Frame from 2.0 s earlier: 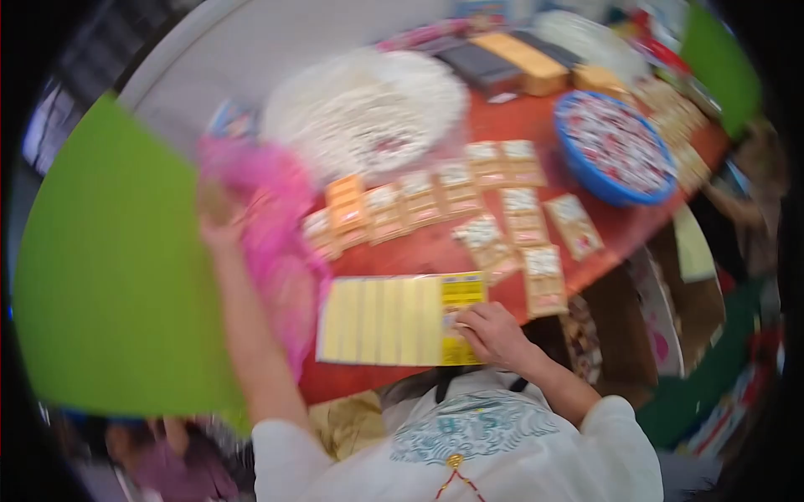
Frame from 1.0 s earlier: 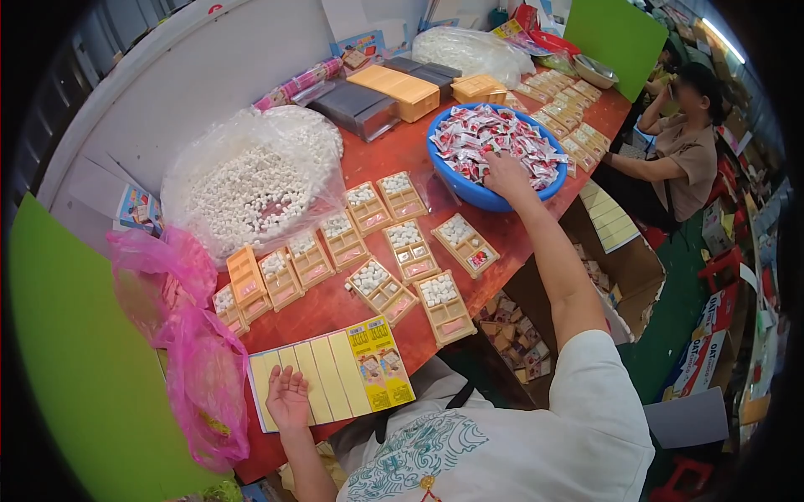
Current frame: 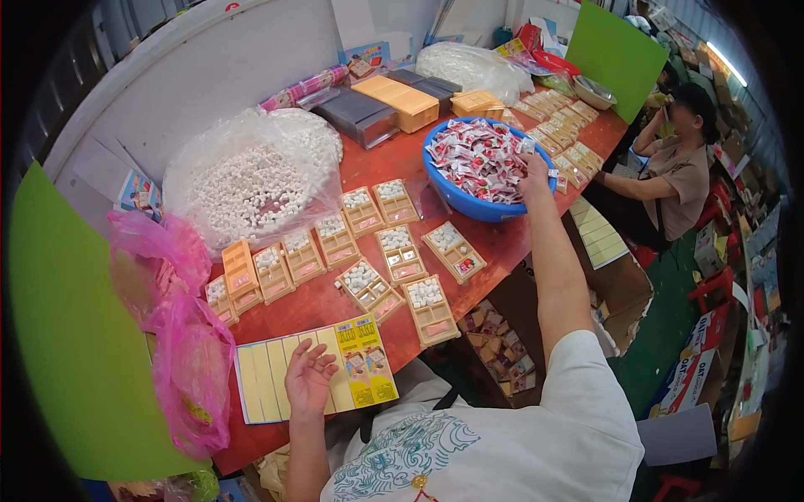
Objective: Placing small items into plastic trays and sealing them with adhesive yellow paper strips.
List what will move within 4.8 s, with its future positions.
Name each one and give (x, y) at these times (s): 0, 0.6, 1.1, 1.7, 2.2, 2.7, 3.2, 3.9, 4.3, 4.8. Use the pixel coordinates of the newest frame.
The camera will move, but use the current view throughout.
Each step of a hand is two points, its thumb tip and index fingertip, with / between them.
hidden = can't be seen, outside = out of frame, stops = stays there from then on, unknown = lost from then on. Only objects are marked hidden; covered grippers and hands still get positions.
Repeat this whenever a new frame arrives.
bunch of red and white sachets: (525, 153) (403, 233) (306, 329) (297, 351) (295, 355) stops
red and white sachet: hidden hidden hidden (311, 321) (305, 319) (284, 282) (268, 288) stops
left hand: (302, 355)/(306, 341) (330, 289)/(339, 271) (303, 326)/(299, 320) (276, 345)/(276, 338) (273, 347)/(275, 341) (274, 349)/(275, 341) (276, 347)/(276, 338) (270, 350)/(269, 341) stops
right hand: (518, 153)/(521, 148) (408, 225)/(401, 205) (320, 333)/(307, 314) (311, 330)/(305, 324) (312, 322)/(310, 325) (291, 274)/(293, 277) (273, 282)/(276, 269) (259, 287)/(262, 282) (251, 266)/(253, 262) (252, 290)/(252, 284)

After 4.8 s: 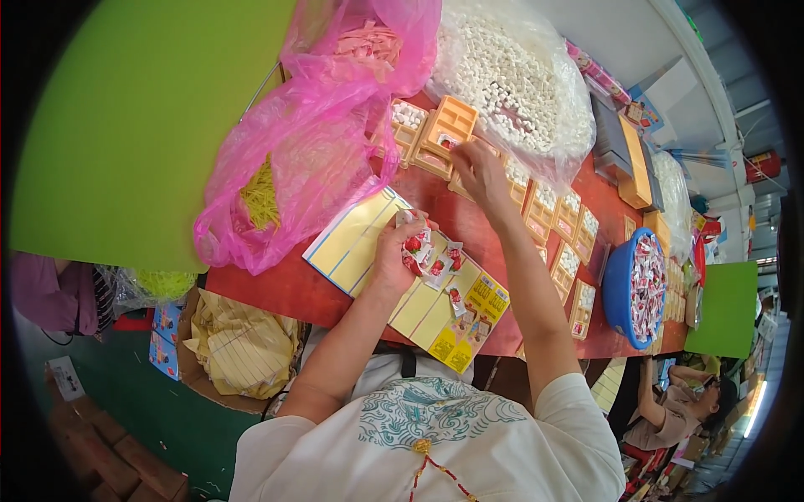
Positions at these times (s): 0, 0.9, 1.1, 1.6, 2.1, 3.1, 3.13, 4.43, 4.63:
red and white sachet: hidden hidden hidden (409, 214) (427, 168) hidden hidden (400, 146) (400, 146)
left hand: (419, 225)/(420, 216) (431, 224)/(434, 217) (427, 223)/(430, 218) (419, 218)/(423, 212) (419, 220)/(423, 219) (424, 221)/(427, 220) (424, 221)/(428, 219) (429, 220)/(437, 216) (442, 216)/(451, 215)
right hand: (453, 160)/(456, 155) (447, 154)/(451, 154) (440, 153)/(443, 148) (429, 206)/(433, 207) (437, 164)/(438, 162) (411, 150)/(410, 144) (410, 154)/(408, 147) (440, 235)/(446, 235) (460, 236)/(464, 238)

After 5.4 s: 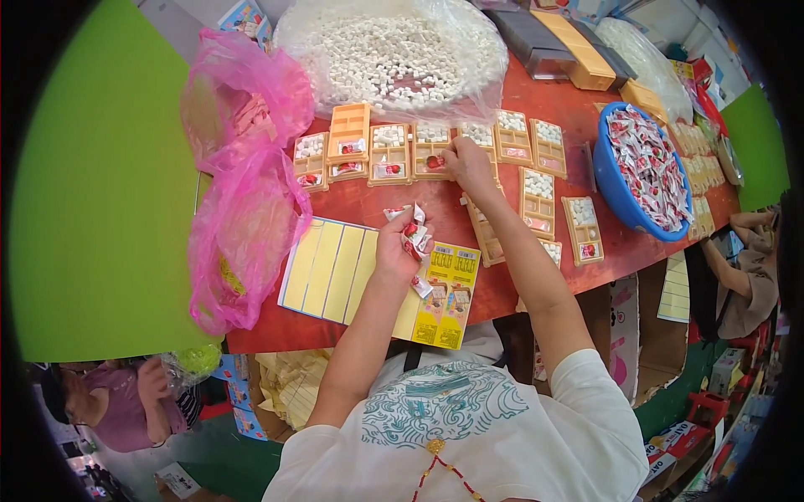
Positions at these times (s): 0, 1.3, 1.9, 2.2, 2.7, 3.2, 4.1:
bunch of red and white sachets: (413, 237) (433, 241) (453, 271) (456, 278) (454, 273) (451, 275) (441, 270)
red and white sachet: hidden (457, 191) (480, 167) stops
red and white sachet: hidden hidden (442, 230) (461, 224) (462, 230) (464, 238) (520, 145)
left hand: (405, 208)/(415, 201) (433, 216)/(438, 208) (458, 236)/(463, 231) (468, 243)/(474, 237) (457, 232)/(461, 232) (453, 235)/(459, 229) (428, 234)/(448, 227)
right hand: (446, 151)/(453, 155) (470, 176)/(473, 177) (457, 222)/(458, 215) (465, 232)/(467, 226) (466, 240)/(471, 226) (477, 224)/(467, 232) (521, 144)/(520, 145)

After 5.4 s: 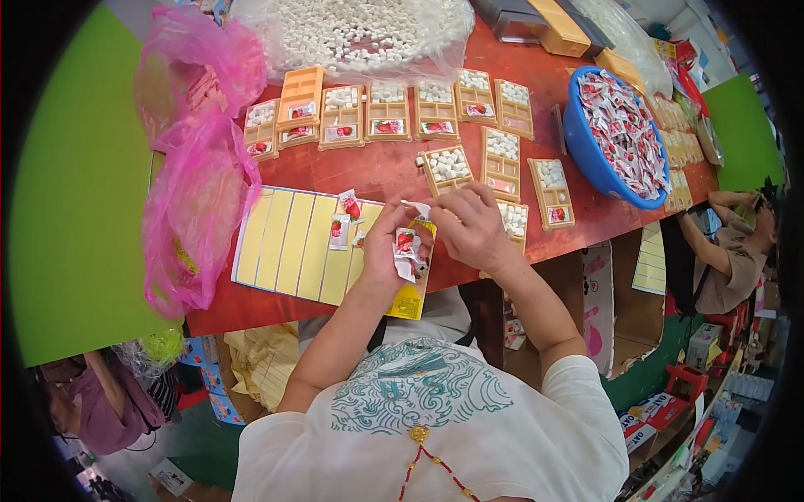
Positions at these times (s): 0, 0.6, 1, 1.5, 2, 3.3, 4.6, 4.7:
bunch of red and white sachets: (406, 251) (404, 268) (401, 290) (391, 265) (389, 270) (415, 296) (404, 291) (404, 292)
red and white sachet: (417, 208) (455, 179) (519, 121) stops
red and white sachet: hidden hidden hidden hidden (401, 260) (452, 230) (462, 199) (462, 199)
left hand: (401, 204)/(412, 190) (399, 220)/(421, 207) (398, 242)/(420, 234) (378, 220)/(398, 207) (376, 231)/(397, 214) (428, 253)/(439, 255) (397, 240)/(423, 226) (401, 241)/(424, 227)
right hand: (439, 218)/(437, 210) (476, 182)/(476, 180) (529, 123)/(532, 122) (477, 195)/(476, 178) (420, 274)/(400, 262) (462, 225)/(467, 227) (418, 274)/(417, 258) (420, 269)/(421, 257)

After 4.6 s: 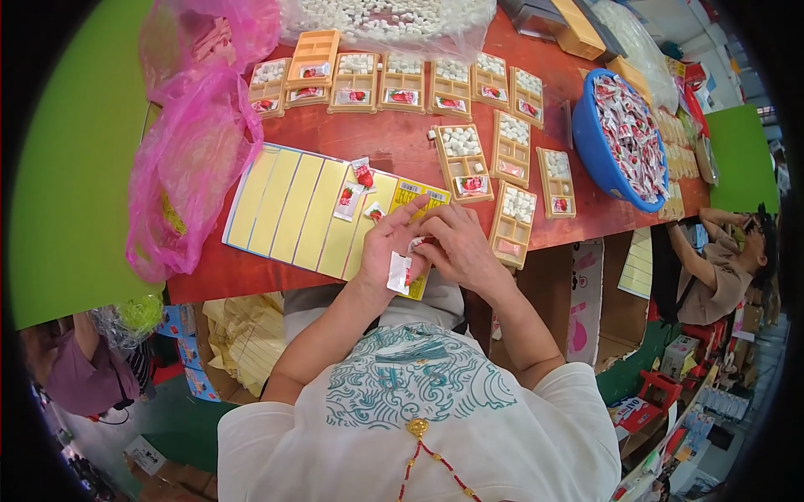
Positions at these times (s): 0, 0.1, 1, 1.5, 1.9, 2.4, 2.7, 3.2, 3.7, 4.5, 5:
red and white sachet: (421, 241) (418, 235) (520, 198) (563, 183) (559, 206) (539, 178) (506, 170) (513, 167) stops
red and white sachet: hidden hidden (397, 269) (386, 269) (389, 272) (394, 274) (387, 275) (401, 266) (407, 275) (509, 248) (506, 246)
left hand: (402, 212)/(429, 201) (405, 214)/(430, 203) (403, 208)/(425, 200) (389, 209)/(415, 198) (394, 212)/(420, 203) (400, 215)/(427, 205) (390, 213)/(417, 204) (399, 201)/(427, 195) (406, 213)/(433, 207) (429, 234)/(451, 233) (427, 239)/(445, 233)
right hand: (421, 249)/(422, 232) (423, 245)/(425, 232) (475, 159)/(479, 158) (569, 181)/(570, 178) (566, 204)/(569, 202) (551, 179)/(553, 178) (517, 166)/(520, 162) (418, 286)/(409, 262) (422, 293)/(407, 270) (518, 247)/(520, 240) (517, 242)/(516, 231)

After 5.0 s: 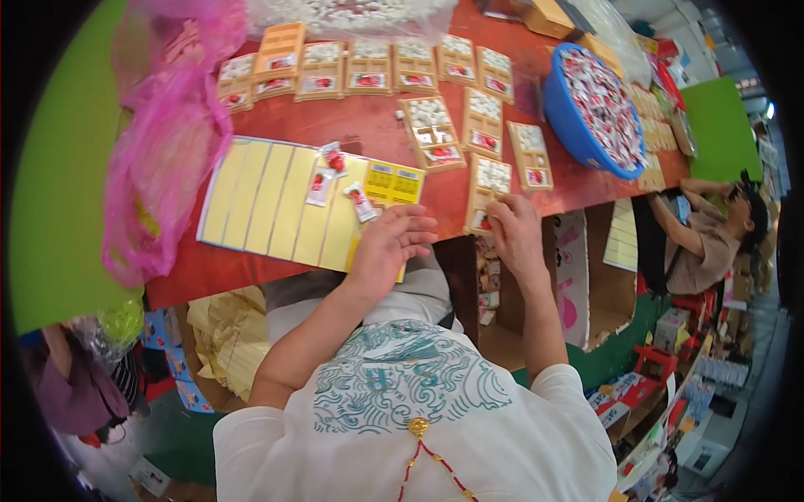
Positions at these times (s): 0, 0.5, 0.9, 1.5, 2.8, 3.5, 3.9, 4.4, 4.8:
yellow sticker sheet: (309, 207) (309, 207) (309, 207) (309, 207) (291, 243) (271, 201) (297, 177) (299, 194) (293, 204)
red and white sachet: (359, 201) (359, 201) (352, 177) (343, 146) (390, 121) stops
left hand: (401, 218)/(420, 212) (330, 216)/(328, 191) (325, 189)/(322, 183) (332, 150)/(333, 140) (291, 285)/(304, 273) (268, 267)/(278, 243) (215, 186)/(228, 154) (276, 240)/(289, 217) (293, 266)/(309, 264)
right hand: (495, 217)/(493, 205) (391, 207)/(388, 185) (359, 176)/(356, 157) (352, 145)/(352, 132) (340, 248)/(324, 210) (374, 204)/(370, 191) (382, 156)/(378, 141) (377, 171)/(371, 163) (368, 168)/(365, 157)

